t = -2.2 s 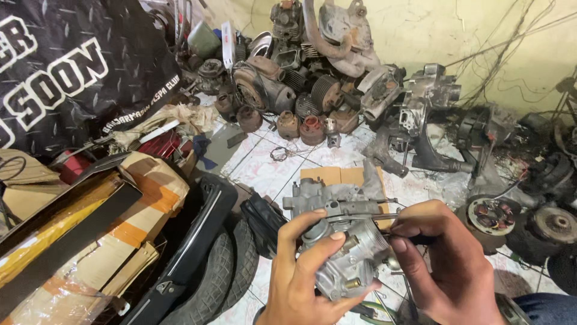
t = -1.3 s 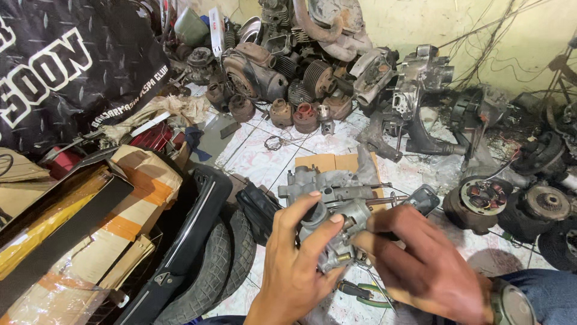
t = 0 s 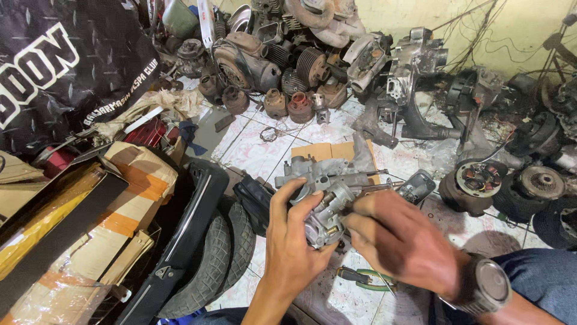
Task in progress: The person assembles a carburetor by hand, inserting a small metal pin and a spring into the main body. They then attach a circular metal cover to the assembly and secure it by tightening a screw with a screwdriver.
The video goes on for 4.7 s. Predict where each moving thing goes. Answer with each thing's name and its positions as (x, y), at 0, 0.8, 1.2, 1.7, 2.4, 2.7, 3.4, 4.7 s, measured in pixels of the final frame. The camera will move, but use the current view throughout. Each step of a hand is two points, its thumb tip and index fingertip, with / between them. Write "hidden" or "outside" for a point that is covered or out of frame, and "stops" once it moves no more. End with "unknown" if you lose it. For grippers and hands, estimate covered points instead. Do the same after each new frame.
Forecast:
small grey piece of sandpaper: (343, 219) (371, 190) (367, 190) (340, 222) (331, 229) (329, 230) (343, 228) (330, 231)
left hand: (335, 240)/(317, 198) (339, 232)/(310, 196) (345, 238)/(302, 193) (352, 241)/(315, 194) (342, 228)/(311, 199) (341, 228)/(309, 203) (347, 223)/(298, 207) (342, 229)/(302, 210)
right hand: (347, 241)/(349, 225) (380, 203)/(382, 197) (380, 205)/(379, 195) (351, 230)/(346, 219) (339, 240)/(337, 226) (338, 238)/(330, 228) (347, 241)/(347, 233) (337, 240)/(332, 231)

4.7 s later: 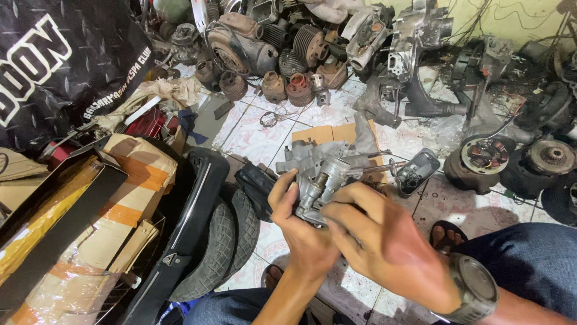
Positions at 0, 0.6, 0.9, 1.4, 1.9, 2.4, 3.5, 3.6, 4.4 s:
silver metal carburetor body: (321, 190) (308, 186) (311, 193) (317, 196) (324, 194) (324, 193) (318, 191) stops
small grey piece of sandpaper: (323, 217) (345, 196) (341, 203) (332, 226) (353, 218) hidden hidden hidden (329, 214)
left hand: (335, 215)/(294, 196) (340, 200)/(277, 187) (347, 209)/(280, 195) (340, 214)/(291, 206) (342, 204)/(303, 204) (339, 212)/(303, 205) (327, 206)/(301, 195) (327, 204)/(302, 194) (321, 210)/(298, 202)
right hand: (330, 226)/(325, 216) (354, 214)/(349, 200) (345, 216)/(336, 202) (336, 240)/(330, 228) (355, 227)/(352, 217) (342, 233)/(332, 221) (343, 235)/(328, 218) (348, 230)/(327, 216) (341, 241)/(328, 221)

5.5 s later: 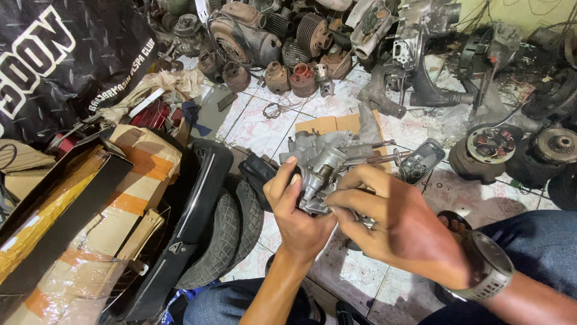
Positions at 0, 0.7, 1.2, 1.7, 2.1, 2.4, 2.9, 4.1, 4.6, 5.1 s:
silver metal carburetor body: (318, 181) (329, 178) (319, 176) (320, 178) (327, 176) (333, 183) (327, 180) (326, 182) (336, 185) (322, 226)
small grey piece of sandpaper: (332, 207) (333, 202) (334, 199) (330, 196) (331, 195) (353, 184) (338, 201) (339, 204) (389, 172) (383, 207)
left hand: (338, 201)/(298, 186) (336, 198)/(313, 185) (329, 190)/(299, 182) (342, 194)/(304, 176) (334, 193)/(311, 176) (351, 201)/(311, 186) (340, 195)/(305, 182) (341, 196)/(310, 180) (356, 211)/(313, 166) (346, 254)/(294, 204)
right hand: (335, 216)/(329, 203) (339, 215)/(341, 210) (329, 207)/(324, 194) (334, 207)/(328, 193) (334, 200)/(331, 189) (349, 204)/(348, 191) (343, 212)/(339, 198) (337, 216)/(341, 213) (386, 196)/(384, 188) (369, 216)/(370, 206)

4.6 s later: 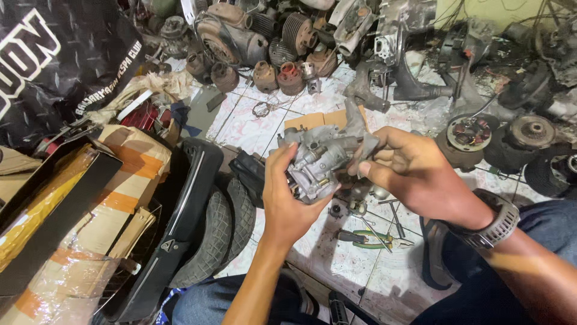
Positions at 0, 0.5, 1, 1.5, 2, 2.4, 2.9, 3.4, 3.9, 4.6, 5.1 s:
silver metal carburetor body: (316, 167) (304, 205) (300, 202) (312, 205) (314, 204) (314, 207) (320, 210) stops
small grey piece of sandpaper: (363, 152) (366, 191) (357, 189) (335, 219) (329, 221) (338, 216) hidden hidden hidden hidden hidden
left hand: (336, 191)/(294, 150) (327, 231)/(278, 187) (312, 236)/(268, 180) (329, 239)/(288, 189) (330, 235)/(290, 189) (332, 238)/(293, 188) (338, 242)/(299, 191) (338, 243)/(300, 194) stops
right hand: (361, 174)/(360, 167) (353, 201)/(354, 192) (358, 214)/(352, 193) (357, 225)/(341, 220) (344, 236)/(334, 220) (347, 237)/(342, 225) (348, 234)/(340, 225) (345, 247)/(338, 231) (345, 250)/(340, 235) (354, 251)/(337, 235) (352, 235)/(339, 232)

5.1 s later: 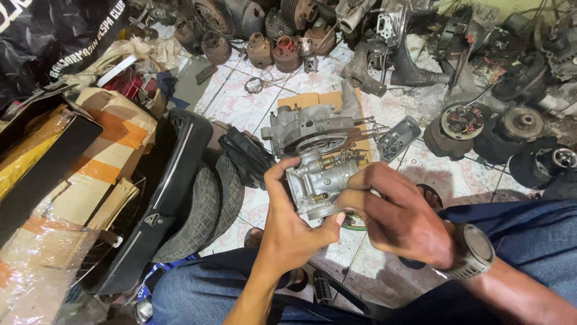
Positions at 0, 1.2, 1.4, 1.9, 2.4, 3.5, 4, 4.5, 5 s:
small grey piece of sandpaper: hidden (378, 197) (379, 197) (352, 200) (346, 198) (348, 196) (345, 195) (351, 197) (351, 197)
right hand: (354, 208)/(340, 205) (394, 207)/(382, 199) (393, 207)/(385, 197) (366, 206)/(366, 196) (360, 203)/(355, 194) (358, 209)/(355, 195) (350, 205)/(346, 192) (355, 202)/(354, 192) (354, 205)/(354, 198)

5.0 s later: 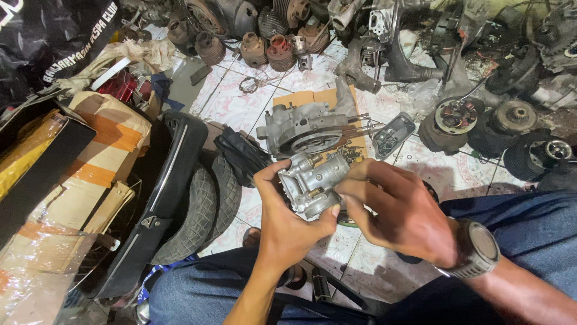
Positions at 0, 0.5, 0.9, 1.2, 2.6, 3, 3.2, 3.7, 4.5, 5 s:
silver metal carburetor body: (312, 184) (312, 185) (311, 185) (311, 185) (309, 183) (311, 184) (312, 184) (306, 193) (302, 198) (309, 196)
small grey piece of sandpaper: (340, 194) (339, 194) (343, 195) (344, 195) (357, 171) (348, 191) (345, 193) (344, 203) (336, 210) (346, 198)
left hand: (331, 214)/(288, 170) (332, 215)/(288, 169) (332, 216)/(286, 170) (332, 216)/(284, 171) (331, 212)/(281, 167) (335, 212)/(286, 170) (333, 210)/(287, 177) (328, 211)/(285, 221) (343, 213)/(269, 225) (342, 215)/(267, 193)
right hand: (343, 202)/(343, 195) (342, 203)/(341, 194) (349, 202)/(344, 193) (353, 202)/(346, 191) (377, 183)/(371, 180) (360, 195)/(355, 183) (351, 203)/(358, 193) (350, 217)/(351, 202) (345, 222)/(358, 215) (353, 209)/(362, 197)

